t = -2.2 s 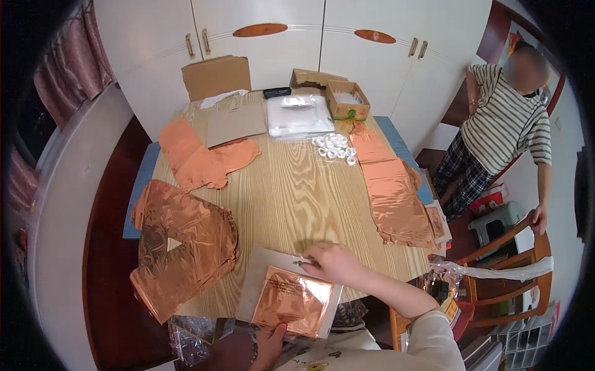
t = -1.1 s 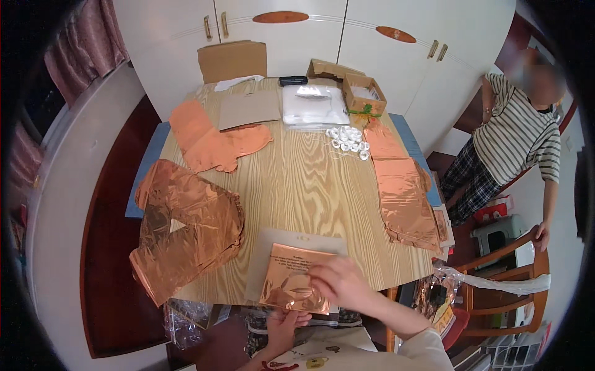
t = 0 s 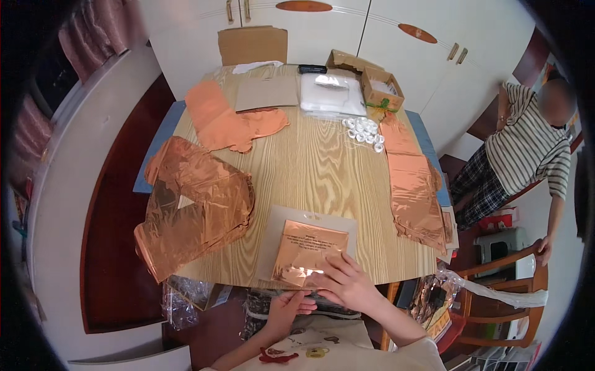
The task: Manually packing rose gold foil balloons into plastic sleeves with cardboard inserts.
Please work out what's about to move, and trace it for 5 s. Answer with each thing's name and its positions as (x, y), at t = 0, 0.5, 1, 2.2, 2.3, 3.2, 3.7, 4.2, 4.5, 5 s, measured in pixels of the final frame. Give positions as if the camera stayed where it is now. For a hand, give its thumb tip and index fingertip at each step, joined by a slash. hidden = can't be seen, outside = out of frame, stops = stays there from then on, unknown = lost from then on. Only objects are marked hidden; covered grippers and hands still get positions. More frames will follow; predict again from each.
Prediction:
clear plastic sleeve with rose gold balloon and cardboard insert: (308, 249) (308, 249) (309, 249) (315, 238) (314, 236) (320, 219) (309, 239) stops
small white ribbon coil: (378, 147) (378, 147) (378, 147) (378, 147) (378, 147) (379, 148) (378, 247) (365, 196) (353, 213) (310, 271)
left hand: (300, 291)/(309, 292) (301, 290)/(310, 293) (303, 290)/(312, 294) (306, 277)/(307, 234) (306, 277)/(308, 236) (285, 234)/(286, 227) (271, 252)/(273, 247) (273, 259)/(282, 245) (271, 255)/(274, 246) (282, 254)/(285, 244)
right hand: (322, 292)/(317, 277) (329, 291)/(323, 277) (334, 292)/(325, 279) (347, 274)/(338, 260) (345, 271)/(338, 259) (377, 154)/(379, 152) (381, 250)/(380, 245) (362, 202)/(359, 180) (374, 233)/(366, 225) (325, 287)/(314, 277)

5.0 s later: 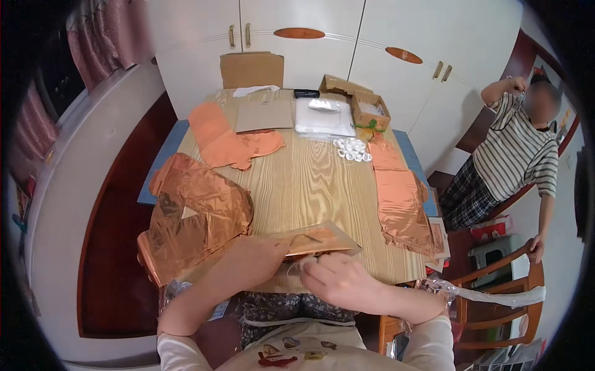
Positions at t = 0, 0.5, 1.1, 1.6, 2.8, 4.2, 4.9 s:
left hand: (278, 257)/(280, 249) (278, 270)/(281, 259) (281, 271)/(282, 264) (278, 277)/(281, 260) (301, 282)/(301, 238) (301, 274)/(298, 236) (301, 273)/(297, 235)
right hand: (318, 284)/(307, 274) (298, 306)/(306, 269) (286, 305)/(298, 263) (335, 298)/(332, 280) (323, 158)/(323, 154) (341, 278)/(339, 265) (337, 269)/(335, 261)

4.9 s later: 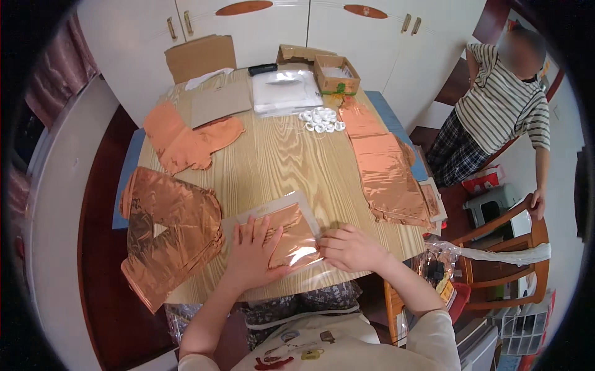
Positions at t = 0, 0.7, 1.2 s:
clear plastic sleeve with rose gold balloon and cardboard insert: (275, 237) (284, 226) (285, 225)
left hand: (289, 270)/(277, 229) (291, 242)/(287, 211) (294, 242)/(288, 211)
right hand: (327, 260)/(323, 252) (273, 290)/(269, 281) (265, 286)/(265, 280)

